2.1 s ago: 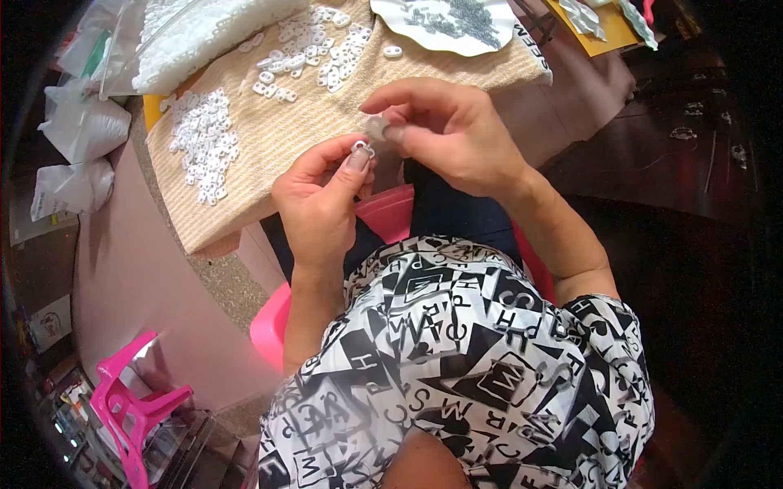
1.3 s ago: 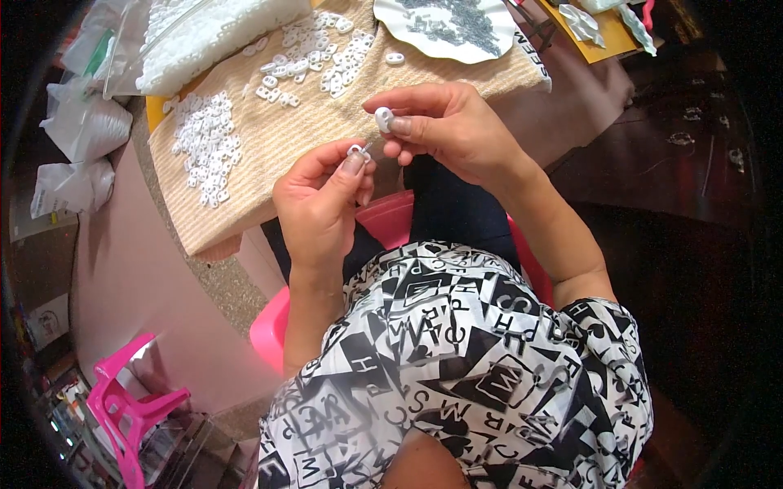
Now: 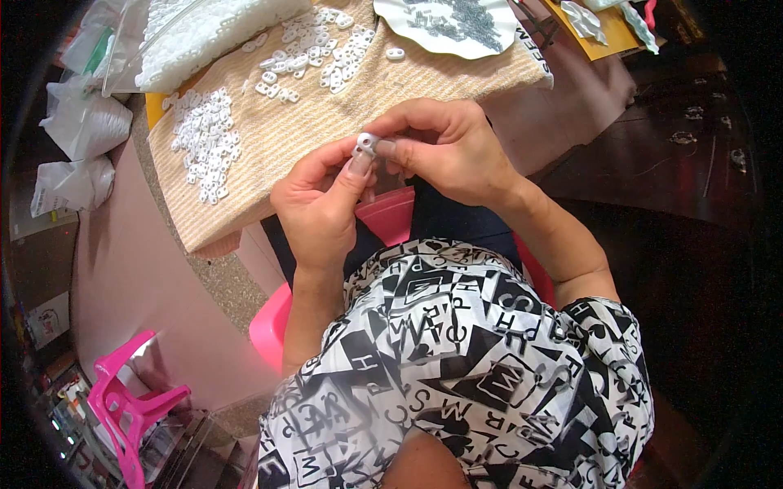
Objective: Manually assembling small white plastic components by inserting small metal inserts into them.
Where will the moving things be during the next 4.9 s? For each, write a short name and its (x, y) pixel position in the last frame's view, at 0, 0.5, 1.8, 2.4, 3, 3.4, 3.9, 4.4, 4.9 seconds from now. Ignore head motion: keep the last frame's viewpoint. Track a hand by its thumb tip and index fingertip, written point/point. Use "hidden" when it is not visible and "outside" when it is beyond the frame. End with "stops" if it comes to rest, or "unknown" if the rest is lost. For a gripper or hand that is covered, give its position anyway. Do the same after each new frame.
small white two-hole plastic plunger: (363, 150) (375, 175) (364, 169) (366, 170) (370, 180) (370, 175) (365, 154) (372, 150) hidden
white oval plastic cord-lock shell: (367, 141) (375, 161) (366, 157) (366, 179) (370, 190) (370, 182) (365, 166) (369, 161) hidden
left hand: (362, 156)/(361, 138) (380, 178)/(369, 139) (371, 173)/(356, 146) (371, 187)/(353, 153) (382, 199)/(360, 169) (381, 189)/(361, 164) (377, 185)/(352, 138) (370, 169)/(360, 140) (326, 149)/(327, 132)
right hand: (380, 148)/(371, 139) (385, 156)/(382, 139) (381, 164)/(376, 149) (390, 183)/(381, 155) (405, 183)/(376, 160) (401, 176)/(381, 156) (393, 172)/(381, 139) (397, 164)/(386, 145) outside

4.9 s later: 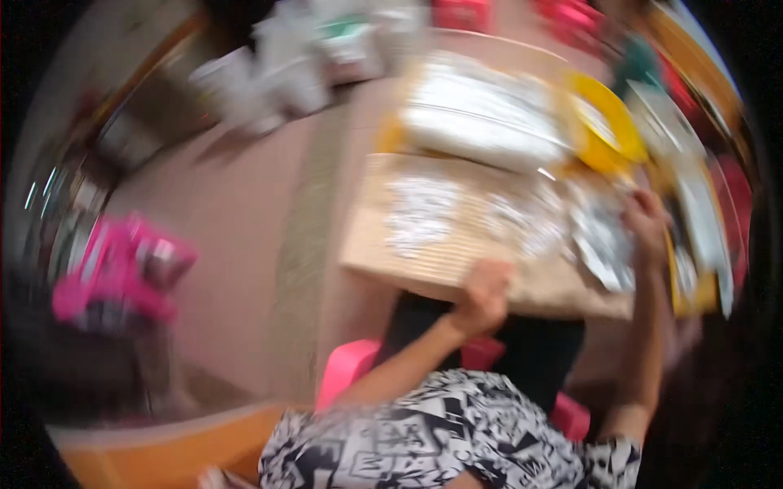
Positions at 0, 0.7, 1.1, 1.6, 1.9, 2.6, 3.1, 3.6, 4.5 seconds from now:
small white two-hole plastic plunger: hidden hidden hidden hidden hidden (514, 245) (510, 279) (525, 288) (539, 300)
left hand: (499, 284)/(510, 274) (519, 291)/(522, 285) (520, 281)/(522, 273) (481, 211)/(486, 203) (477, 214)/(475, 212) (513, 247)/(510, 243) (510, 278)/(511, 268) (522, 286)/(526, 277) (536, 302)/(539, 293)
right hand: (628, 202)/(626, 194) (636, 222)/(629, 205) (615, 220)/(616, 218) (614, 218)/(612, 214) (603, 227)/(601, 225) (607, 222)/(606, 218) (622, 234)/(623, 228) (611, 226)/(610, 223) (559, 299)/(554, 297)

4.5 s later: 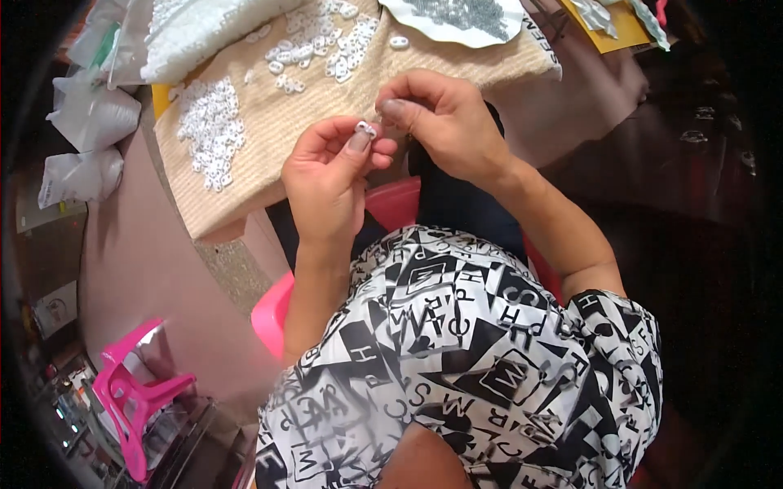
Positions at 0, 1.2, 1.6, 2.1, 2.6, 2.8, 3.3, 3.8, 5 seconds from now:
left hand: (361, 134)/(360, 121) (367, 143)/(363, 134) (363, 138)/(360, 130) (361, 139)/(358, 127) (364, 142)/(360, 127) (364, 143)/(360, 127) (363, 142)/(359, 128) (369, 147)/(366, 136) (362, 139)/(359, 133)
right hand: (388, 109)/(382, 111) (380, 133)/(383, 134) (387, 116)/(384, 119) (390, 122)/(388, 120) (394, 118)/(383, 107) (393, 121)/(381, 109) (390, 126)/(387, 130) (387, 133)/(389, 137) (385, 131)/(380, 130)

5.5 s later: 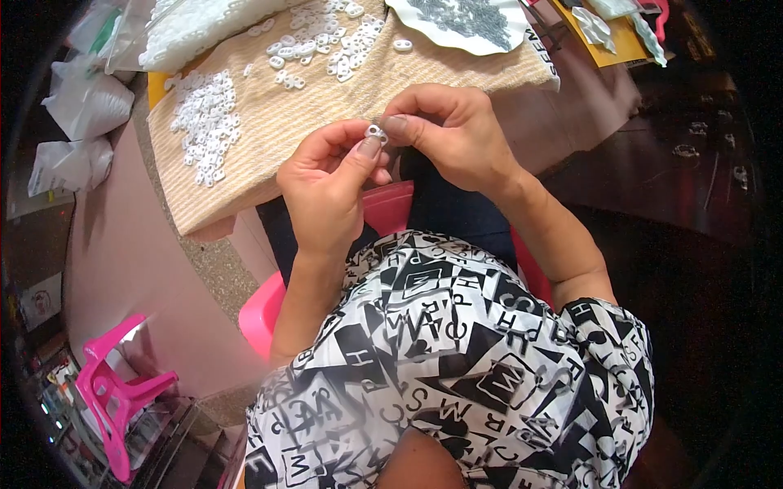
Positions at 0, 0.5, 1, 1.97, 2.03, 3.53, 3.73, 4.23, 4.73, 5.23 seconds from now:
small white two-hole plastic plunger: (376, 133) (373, 142) (321, 119) (327, 123) (335, 124) (355, 137) (354, 137) (354, 137) (355, 137) (364, 153)
white oval plastic cord-lock shell: hidden hidden hidden (360, 89) (368, 93) (372, 118) (370, 119) (368, 119) (360, 126) (368, 138)
left hand: (372, 138)/(368, 125) (374, 146)/(371, 139) (320, 123)/(315, 113) (317, 124)/(317, 113) (325, 127)/(325, 115) (346, 141)/(346, 126) (346, 141)/(346, 126) unknown
right hand: (393, 124)/(384, 127) (382, 134)/(380, 143) (375, 93)/(367, 80) (369, 82)/(352, 84) (380, 88)/(362, 89) (386, 118)/(370, 107) (383, 120)/(368, 109) (380, 120)/(364, 111) (371, 124)/(359, 117) (377, 134)/(368, 125)

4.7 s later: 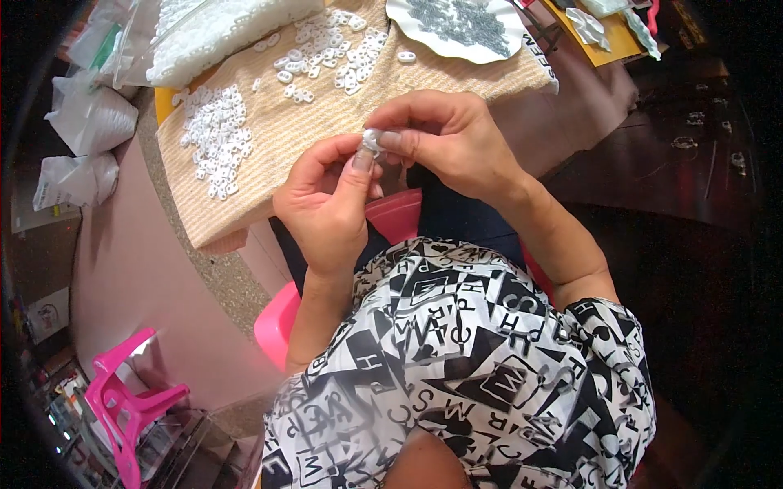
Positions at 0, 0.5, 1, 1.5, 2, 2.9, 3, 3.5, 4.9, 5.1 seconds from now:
small white two-hole plastic plunger: (368, 149) (379, 164) (381, 172) (380, 164) (367, 153) (375, 173) (375, 172) (362, 149) hidden hidden
white oval plastic cord-lock shell: (373, 138) (382, 149) (383, 158) (383, 151) (366, 165) (374, 181) (374, 181) (363, 162) hidden hidden
left hand: (362, 152)/(359, 137) (380, 168)/(364, 125) (389, 179)/(375, 136) (389, 169)/(374, 132) (368, 184)/(354, 133) (379, 192)/(361, 160) (378, 189)/(364, 162) (365, 184)/(344, 136) (350, 134)/(343, 120) (348, 133)/(341, 120)
right hand: (384, 136)/(372, 129) (391, 145)/(381, 137) (390, 156)/(388, 154) (392, 149)/(392, 149) (389, 174)/(382, 143) (399, 185)/(395, 170) (403, 184)/(395, 172) (391, 175)/(386, 146) outside outside

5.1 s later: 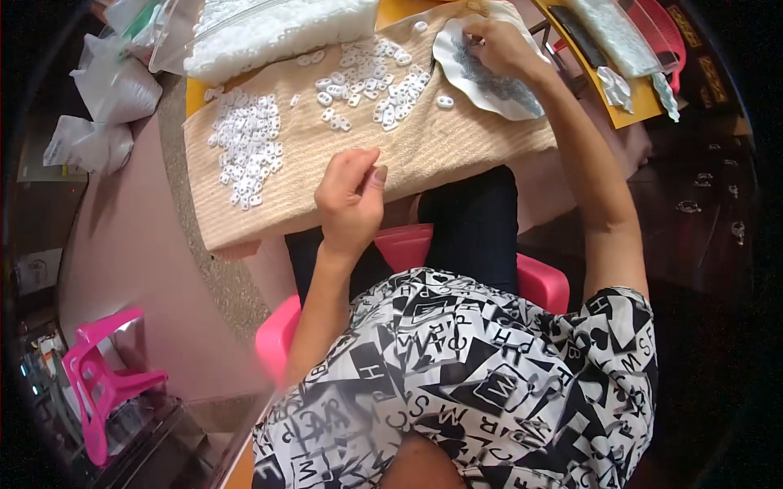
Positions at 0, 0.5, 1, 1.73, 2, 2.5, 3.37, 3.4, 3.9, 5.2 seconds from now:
small white two-hole plastic plunger: hidden hidden hidden hidden (362, 172) (372, 170) (366, 166) (368, 167) (386, 176) (420, 200)
left hand: (380, 168)/(376, 153) (350, 105)/(353, 98) (347, 114)/(349, 108) (355, 170)/(347, 157) (361, 179)/(357, 163) (370, 177)/(373, 160) (362, 175)/(364, 153) (363, 176)/(365, 154) (380, 186)/(381, 162) (415, 205)/(415, 186)
right hand: (474, 44)/(469, 34) (479, 53)/(476, 48) (484, 69)/(480, 66) (483, 66)/(479, 62) (481, 64)/(481, 63) (492, 57)/(480, 48) (493, 139)/(488, 130) (491, 141)/(486, 132) (468, 144)/(463, 137) (439, 182)/(429, 185)

